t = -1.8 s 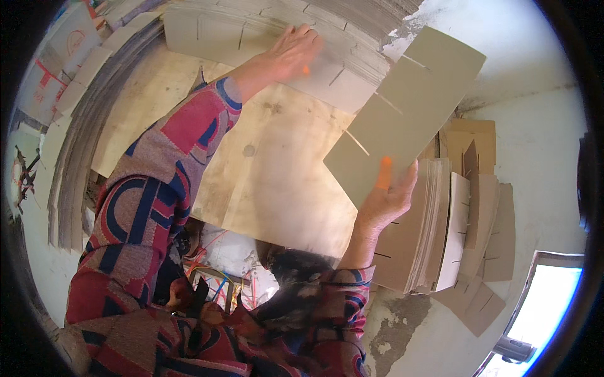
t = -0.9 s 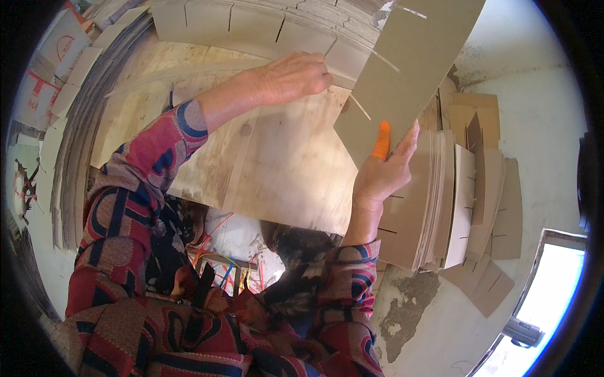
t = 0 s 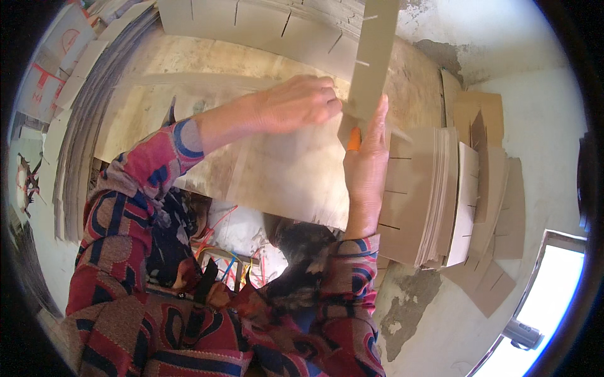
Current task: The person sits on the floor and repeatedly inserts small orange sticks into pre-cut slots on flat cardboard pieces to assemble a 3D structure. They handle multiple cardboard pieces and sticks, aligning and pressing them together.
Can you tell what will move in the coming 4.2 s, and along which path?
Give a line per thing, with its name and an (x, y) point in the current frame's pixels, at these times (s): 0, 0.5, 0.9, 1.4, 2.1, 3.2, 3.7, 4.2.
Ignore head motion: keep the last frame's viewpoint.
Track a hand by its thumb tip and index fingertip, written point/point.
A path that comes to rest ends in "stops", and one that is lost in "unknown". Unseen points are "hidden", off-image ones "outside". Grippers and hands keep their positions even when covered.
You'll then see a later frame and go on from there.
short slotted cardboard strip: (371, 66) (384, 53) (384, 50) (380, 47) (375, 59) (356, 68) (376, 73) (367, 71)
long slotted cardboard strip: (231, 85) (263, 114) (285, 111) (279, 116) (280, 132) (273, 137) (267, 137) (284, 138)
long slotted cardboard strip: hidden (234, 11) (234, 11) (240, 27) (228, 41) (227, 47) (275, 94) (291, 92)
left hand: (319, 118)/(324, 111) (299, 40)/(308, 26) (305, 31)/(311, 23) (319, 44)/(322, 40) (318, 60)/(319, 58) (319, 71)/(328, 69) (301, 25)/(312, 6) (307, 29)/(312, 22)
right hand: (361, 132)/(391, 98) (359, 129)/(389, 107) (358, 124)/(391, 104) (360, 133)/(386, 101) (352, 138)/(381, 109) (353, 148)/(375, 108) (351, 151)/(376, 119) (352, 153)/(377, 118)

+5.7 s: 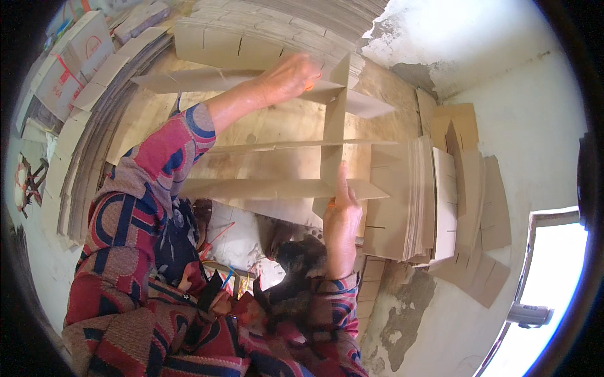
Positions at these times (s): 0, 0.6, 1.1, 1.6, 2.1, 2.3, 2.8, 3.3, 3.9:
short slotted cardboard strip: (334, 130) (324, 145) stops
long slotted cardboard strip: (269, 188) (273, 197) (265, 192) (265, 190) (266, 187) (269, 188) (274, 188) (246, 187) (246, 187)
long slotted cardboard strip: (274, 145) (229, 152) stops
long slotted cardboard strip: (247, 79) (224, 116) (224, 116) (224, 116) (224, 116) (224, 116) (224, 116) (216, 107) (250, 118)
short slotted cardboard strip: hidden (393, 194) (431, 178) (319, 153) (308, 148) (300, 148) (291, 153) (286, 155) (288, 171)
left hand: (309, 88)/(305, 85) (274, 147)/(277, 131) (246, 197)/(246, 178) (252, 191)/(246, 184) (258, 190)/(253, 184) (261, 190)/(254, 184) (263, 186)/(254, 185) (266, 110)/(260, 104) (258, 107)/(262, 96)
right hand: (344, 205)/(347, 165) (397, 214)/(413, 208) (424, 209)/(433, 215) (344, 193)/(367, 150) (330, 182)/(340, 139) (327, 181)/(335, 140) (307, 178)/(312, 143) (309, 182)/(311, 156) (330, 182)/(326, 172)

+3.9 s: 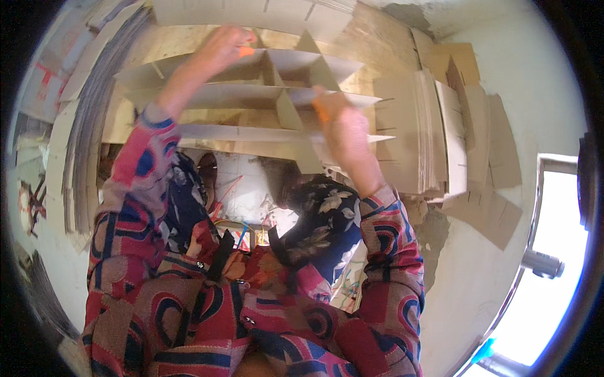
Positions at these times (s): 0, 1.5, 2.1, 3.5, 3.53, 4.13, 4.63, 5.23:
long slotted cardboard strip: (247, 133) (236, 141) (232, 134) (263, 129) (263, 129) (263, 129) (263, 129) (197, 136)
long slotted cardboard strip: (241, 68) (229, 59) stops
short slotted cardboard strip: (396, 127) (234, 83) (227, 75) (230, 97) stops
short slotted cardboard strip: hidden hidden hidden (481, 135) (481, 135) (477, 114) (423, 36) (103, 114)
left hand: (248, 50)/(251, 39) (234, 130)/(227, 123) (225, 129)/(220, 123) (218, 125)/(217, 110) (218, 126)/(217, 109) (202, 119)/(199, 96) (192, 120)/(184, 95) (179, 125)/(175, 118)
right hand: (334, 114)/(328, 104) (277, 116)/(278, 66) (276, 117)/(276, 69) (335, 101)/(334, 93) (364, 105)/(364, 97) (466, 131)/(476, 127) (447, 104)/(472, 84) (221, 108)/(218, 63)

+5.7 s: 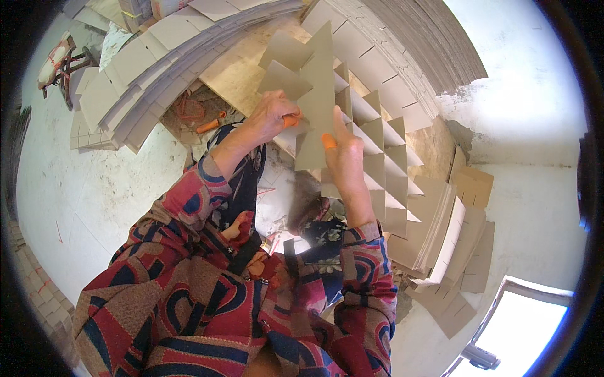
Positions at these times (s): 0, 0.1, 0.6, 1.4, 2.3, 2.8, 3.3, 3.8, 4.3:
short slotted cardboard strip: (396, 160) (396, 160) (396, 160) (379, 182) hidden hidden hidden hidden hidden
long slotted cardboard strip: (288, 141) (288, 141) (285, 139) (325, 143) hidden hidden hidden hidden hidden
long slotted cardboard strip: (291, 83) (291, 83) (291, 83) (348, 118) hidden hidden hidden hidden hidden
long slotted cardboard strip: (293, 52) (293, 52) (293, 52) (352, 110) hidden hidden hidden hidden hidden
short slotted cardboard strip: (345, 106) (345, 106) (345, 106) (338, 141) hidden hidden hidden hidden hidden
short slotted cardboard strip: (318, 96) (318, 96) (316, 95) (302, 69) hidden hidden hidden hidden hidden
left hand: (297, 123)/(299, 117) (298, 122)/(300, 116) (299, 122)/(301, 116) (322, 113)/(357, 83) (147, 63)/(141, 35) (342, 73)/(354, 75) (352, 94)/(361, 79) (324, 53)/(328, 39) (343, 72)/(334, 53)
right hand: (326, 135)/(338, 105) (326, 139)/(337, 110) (322, 143)/(327, 117) (370, 145)/(384, 131) (399, 105)/(408, 90) (371, 63)/(345, 53) (352, 76)/(324, 78) (432, 74)/(422, 75) (495, 90)/(479, 93)

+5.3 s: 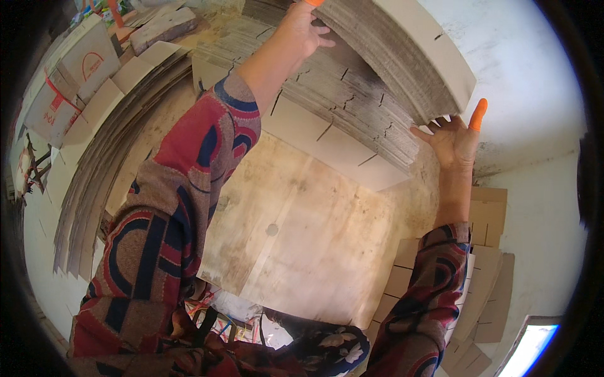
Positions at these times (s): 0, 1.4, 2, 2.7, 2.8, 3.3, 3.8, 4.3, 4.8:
bundle of long cardboard strips: (401, 47) (301, 171) stops
short slotted cardboard strip: hidden (412, 303) (412, 303) (445, 285) (443, 275) (431, 264) (407, 251) (392, 244) (397, 226)
long slotted cardboard strip: hidden hidden (281, 153) (301, 174) (301, 180) (268, 231) (254, 256) (273, 282) (293, 282)
left hand: outside/(324, 5) (286, 156)/(281, 159) (332, 159)/(342, 154) (340, 161)/(343, 158) (341, 171)/(345, 169) (332, 259)/(334, 260) (333, 299)/(335, 296) (329, 319)/(330, 295) (343, 173)/(354, 162)
right hand: (486, 103)/(439, 106) (393, 224)/(414, 213) (401, 325)/(419, 323) (409, 331)/(435, 326) (404, 327)/(435, 323) (391, 320)/(429, 320) (377, 306)/(412, 301) (357, 300)/(393, 294) (353, 293)/(389, 283)

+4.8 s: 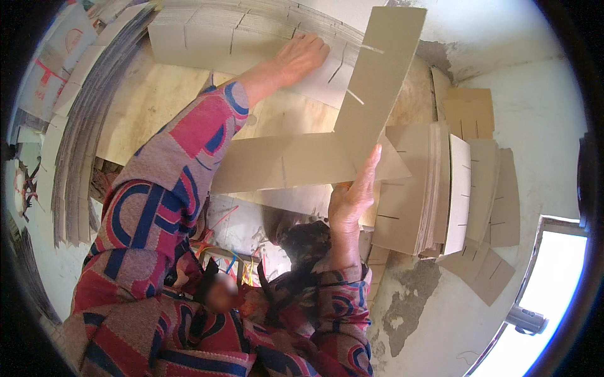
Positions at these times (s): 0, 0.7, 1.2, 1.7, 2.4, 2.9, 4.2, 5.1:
short slotted cardboard strip: (373, 99) (369, 104) (380, 116) (365, 108) (365, 119) (367, 135) (338, 158) (338, 158)
long slotted cardboard strip: (278, 160) (276, 165) (264, 183) (281, 175) (275, 189) (269, 203) (256, 198) (252, 187)
long slotted cardboard strip: (253, 52) (242, 76) (270, 142) (284, 130) (274, 148) (267, 173) (257, 177) (257, 177)
long slotted cardboard strip: hidden hidden hidden (251, 46) (244, 61) (242, 75) (252, 96) (252, 96)
left hand: (311, 64)/(318, 51) (325, 92)/(330, 89) (327, 92)/(325, 63) (314, 61)/(313, 56) (324, 69)/(327, 67) (321, 79)/(318, 79) (215, 165)/(209, 147) (217, 186)/(219, 177)
right hand: (345, 171)/(378, 147) (344, 179)/(373, 152) (348, 204)/(374, 175) (343, 193)/(368, 159) (345, 210)/(368, 174) (343, 226)/(365, 189) (410, 207)/(430, 203) (421, 201)/(433, 203)

